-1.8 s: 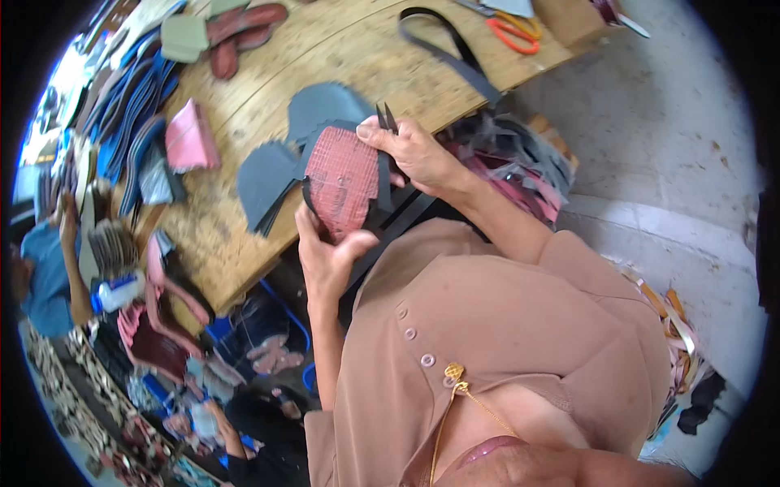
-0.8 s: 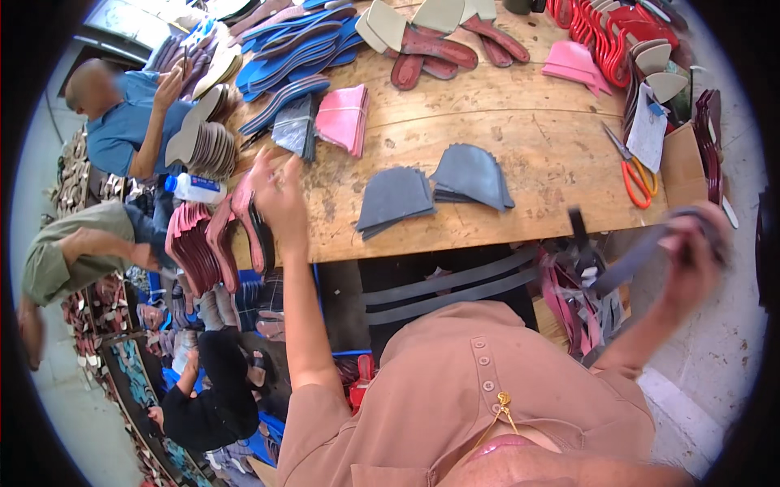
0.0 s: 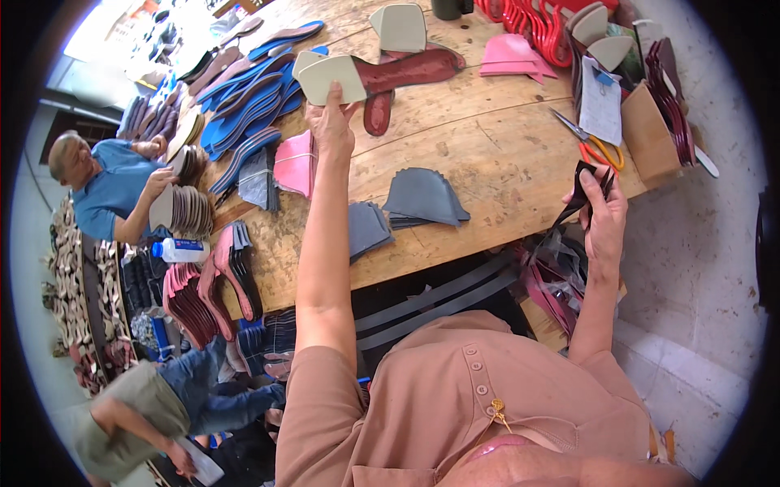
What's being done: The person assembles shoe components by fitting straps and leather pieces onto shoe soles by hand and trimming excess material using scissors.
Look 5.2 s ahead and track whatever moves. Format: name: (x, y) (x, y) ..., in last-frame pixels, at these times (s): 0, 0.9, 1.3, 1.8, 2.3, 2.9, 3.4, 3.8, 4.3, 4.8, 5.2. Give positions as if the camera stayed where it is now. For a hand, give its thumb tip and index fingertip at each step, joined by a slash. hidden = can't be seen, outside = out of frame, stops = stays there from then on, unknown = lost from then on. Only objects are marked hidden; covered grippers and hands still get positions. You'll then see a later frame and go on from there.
red shoe sole with cream pad: (378, 75) (296, 78) (425, 232) (449, 247) (539, 187) (474, 241) (626, 119) (578, 149) (540, 172) (521, 270) (523, 292)
red shoe sole with white pad: (381, 102) (450, 101) (448, 112) stops
small black thread snips: (607, 183) (505, 80) (501, 185) (506, 212) (580, 157) hidden hidden hidden hidden (568, 266) (567, 253)
dark gray strap: (578, 197) (513, 201) (472, 204) (482, 228) (502, 254) (525, 254) (550, 254) (550, 242) (550, 225) (548, 205) (541, 228)
left hand: (339, 83)/(333, 78) (272, 102)/(278, 86) (403, 189)/(403, 175) (435, 205)/(433, 193) (479, 198)/(467, 142) (465, 229)/(498, 290) outside/(699, 158) unknown
right hand: (587, 174)/(586, 173) (484, 75)/(486, 80) (473, 180)/(470, 178) (482, 202)/(480, 202) (553, 144)/(558, 162) (515, 276)/(508, 288) (477, 274)/(484, 273) (467, 270)/(475, 270) (497, 283)/(475, 288) (545, 252)/(530, 255) (550, 265)/(527, 267)

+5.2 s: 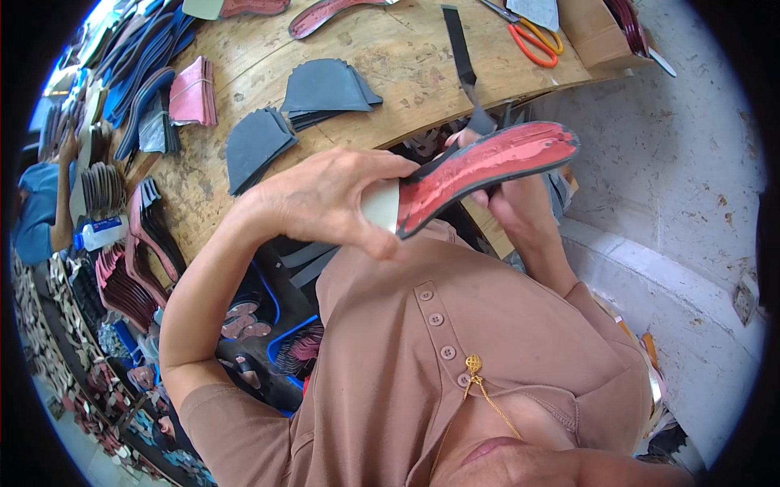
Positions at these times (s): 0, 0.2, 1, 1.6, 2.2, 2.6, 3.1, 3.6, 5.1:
red shoe sole with cream pad: (461, 173) (458, 172) (422, 132) (437, 169) (437, 193) (395, 154) (346, 159) (383, 113) (470, 169)
small black thread snips: (508, 119) (503, 124) (445, 145) (491, 130) (539, 118) (486, 72) (528, 154) (476, 47) hidden
dark gray strap: (467, 79) (467, 77) (408, 89) (470, 86) (489, 77) (432, 85) (449, 145) (465, 25) (487, 94)
left hand: (390, 257)/(408, 168) (390, 249)/(412, 166) (427, 206)/(417, 154) (438, 210)/(420, 153) (389, 204)/(379, 201) (442, 204)/(409, 128) (401, 173)/(383, 96) (427, 61)/(373, 20) (453, 218)/(447, 156)
right hand: (489, 134)/(459, 140) (478, 139)/(460, 140) (466, 83)/(408, 96) (493, 95)/(468, 107) (511, 94)/(477, 125) (451, 46)/(414, 57) (517, 116)/(479, 125) (430, 29)/(421, 22) (482, 94)/(482, 110)

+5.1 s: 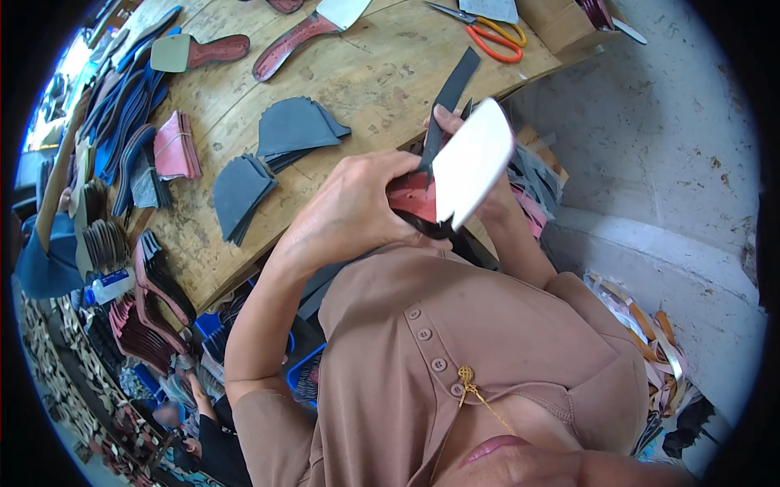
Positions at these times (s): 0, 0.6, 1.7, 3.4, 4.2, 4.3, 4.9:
red shoe sole with cream pad: (439, 189) (426, 176) (374, 226) (238, 195) (251, 214) (255, 210) (333, 196)
small black thread snips: hidden hidden (413, 137) hidden (313, 128) (313, 127) (304, 118)
dark gray strap: (444, 110) (408, 147) (390, 241) (261, 192) (280, 221) (283, 217) (328, 205)
left hand: (426, 241)/(413, 180) (424, 226)/(418, 156) (351, 218)/(363, 223) (206, 188)/(234, 155) (230, 225)/(252, 198) (232, 220)/(255, 194) (346, 212)/(331, 187)
right hand: (440, 109)/(444, 125) (463, 138)/(449, 151) (396, 136)/(374, 153) (276, 221)/(296, 233) (306, 144)/(306, 125) (306, 144)/(306, 126) (301, 132)/(301, 123)

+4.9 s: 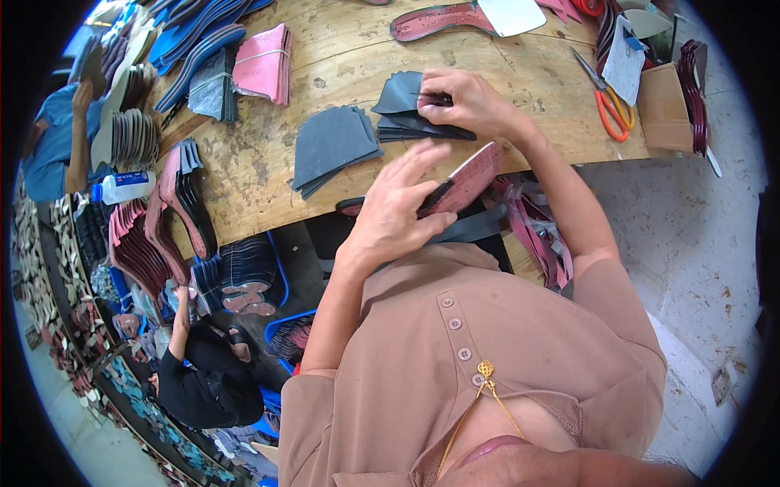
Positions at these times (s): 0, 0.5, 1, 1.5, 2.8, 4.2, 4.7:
red shoe sole with cream pad: (441, 192) (433, 176) (396, 182) (417, 201) (364, 175) (183, 190) (183, 190)
small black thread snips: (436, 100) (539, 44) (511, 91) (473, 154) (493, 150) hidden (342, 270)
dark gray strap: (433, 198) (435, 169) (367, 192) (373, 222) (354, 222) (196, 204) (196, 204)
long gray strap: hidden hidden (412, 243) (412, 243) (412, 243) (326, 237) (317, 273)
gray leather toe piece: (402, 94) (488, 59) (433, 168) (384, 172) (317, 155) hidden hidden
left hand: (449, 213)/(442, 183) (446, 194)/(438, 170) (409, 196)/(411, 185) (413, 237)/(415, 221) (358, 233)/(322, 211) (246, 278)/(259, 266) (348, 295)/(331, 267)
right hand: (428, 112)/(429, 102) (516, 42)/(513, 41) (478, 174)/(485, 157) (453, 152)/(436, 159) (501, 110)/(478, 111) (438, 216)/(444, 205) (330, 287)/(340, 277)

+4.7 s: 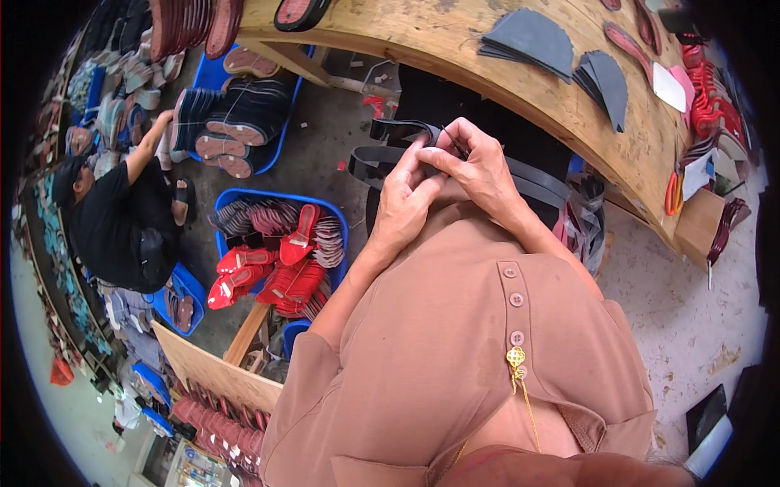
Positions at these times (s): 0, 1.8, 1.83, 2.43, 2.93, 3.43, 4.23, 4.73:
small black thread snips: (457, 144) hidden hidden (621, 304) (623, 472) hidden hidden hidden
long gray strap: (420, 130) (526, 192) (523, 191) (591, 257) (597, 331) (584, 316) (546, 241) (513, 251)
left hand: (440, 175)/(427, 137) (337, 103)/(320, 124) (344, 109)/(325, 119) (587, 241)/(563, 225) (574, 169)/(558, 166) (589, 198)/(576, 196) (318, 67)/(311, 64) (323, 83)/(323, 65)
right hand: (431, 153)/(443, 151) (671, 249)/(665, 248) (654, 247)/(647, 251) (627, 282)/(627, 302) (638, 453)/(628, 452) (678, 421)/(674, 417) (672, 335)/(663, 340) (668, 336)/(661, 344)

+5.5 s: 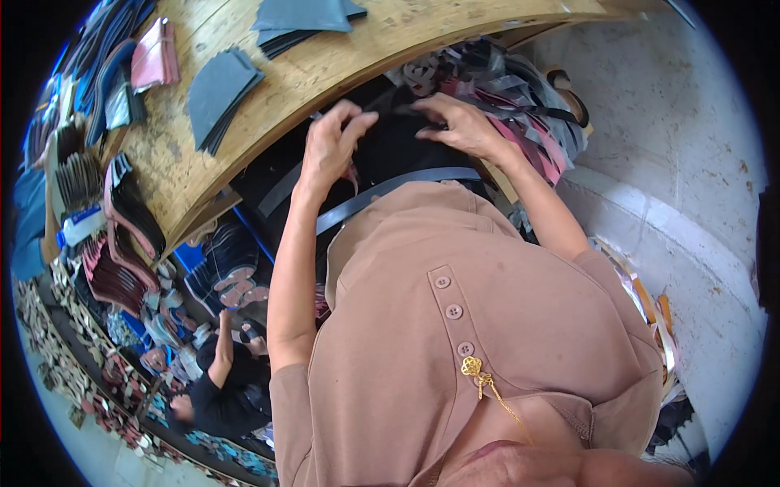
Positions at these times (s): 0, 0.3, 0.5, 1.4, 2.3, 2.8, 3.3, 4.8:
small black thread snips: hidden hidden (442, 102) (430, 161) (451, 121) (474, 78) hidden (630, 1)
long gray strap: (396, 110) (412, 79) (432, 84) (363, 108) (363, 108) (363, 108) (363, 108) hidden
long gray strap: (396, 184) (396, 184) (396, 184) (349, 204) (375, 156) (436, 54) (348, 145) outside
left hand: (371, 118)/(360, 122) (386, 96)/(374, 111) (395, 106)/(386, 116) (297, 251)/(286, 238) (287, 252)/(279, 225) (438, 116)/(441, 64) (56, 345)/(64, 348) unknown
right hand: (431, 124)/(429, 105) (482, 114)/(486, 98) (425, 108)/(426, 88) (443, 172)/(432, 154) (496, 120)/(482, 93) (450, 93)/(445, 107) (554, 113)/(553, 95) outside

